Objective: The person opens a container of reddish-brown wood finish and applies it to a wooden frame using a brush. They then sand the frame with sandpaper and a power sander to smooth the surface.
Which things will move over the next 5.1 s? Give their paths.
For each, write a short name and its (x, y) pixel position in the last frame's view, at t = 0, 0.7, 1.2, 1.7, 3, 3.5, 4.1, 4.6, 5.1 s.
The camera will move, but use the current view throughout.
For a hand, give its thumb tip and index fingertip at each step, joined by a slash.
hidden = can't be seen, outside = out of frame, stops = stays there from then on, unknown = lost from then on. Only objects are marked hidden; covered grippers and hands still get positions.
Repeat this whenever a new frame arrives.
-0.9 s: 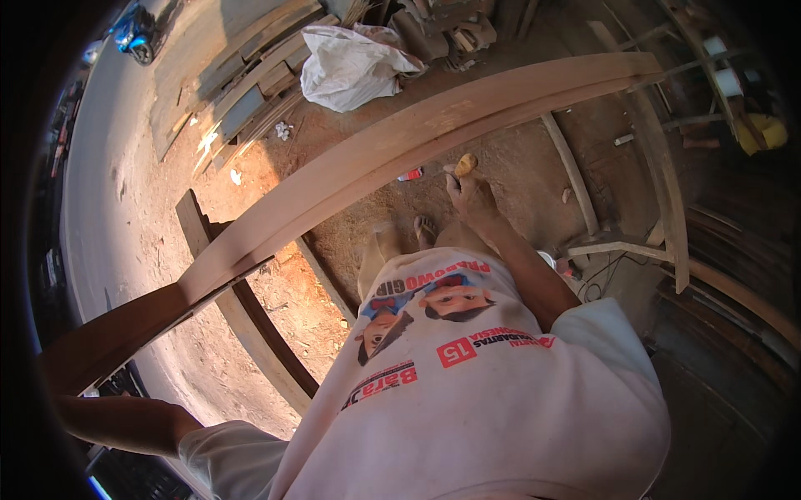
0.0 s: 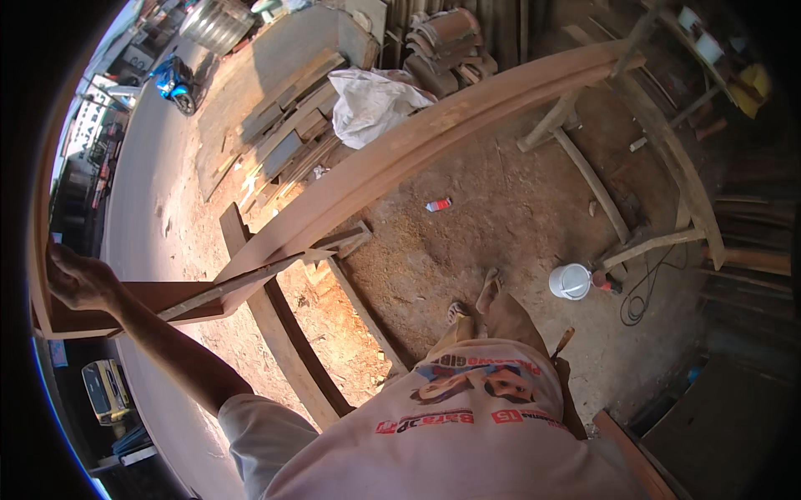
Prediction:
putty knife with wooden handle: (561, 346) (617, 353) (626, 332) (634, 313) (639, 307) (592, 299) (558, 269) stops
red power sander with yellow-rimmed disc: (606, 282) (606, 282) (606, 282) (606, 282) (606, 282) (606, 282) (606, 282) (598, 280) (616, 329)
left hand: (82, 253)/(80, 246) (486, 387)/(470, 384) (511, 303)/(495, 302) (489, 350)/(478, 356) (540, 371)/(531, 374) (529, 397)/(521, 399) (508, 422)/(507, 426) (494, 416)/(491, 420) (522, 391)/(515, 394)
right hand: (545, 351)/(547, 360) (607, 361)/(606, 362) (606, 348)/(609, 348) (619, 324)/(618, 326) (630, 316)/(631, 317) (594, 309)/(594, 312) (594, 289)/(596, 285) (593, 286)/(596, 280) (615, 341)/(618, 334)

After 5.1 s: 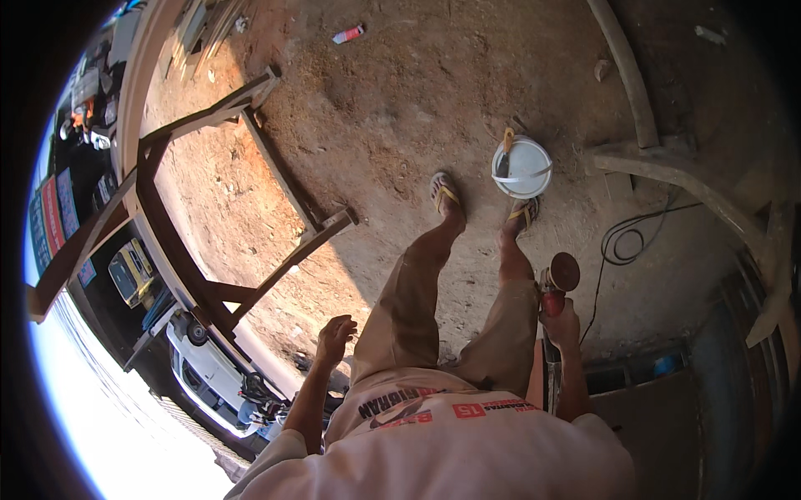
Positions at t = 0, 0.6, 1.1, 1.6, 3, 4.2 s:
red power sander with yellow-rimmed disc: (554, 296) (245, 444) (93, 135) outside hidden (143, 19)
left hand: (349, 322)/(351, 317) (412, 475)/(453, 424) (221, 332)/(285, 186) (140, 75)/(132, 94) unknown
right hand: (544, 312)/(560, 302) outside/(247, 414) (92, 172)/(128, 86) outside unknown

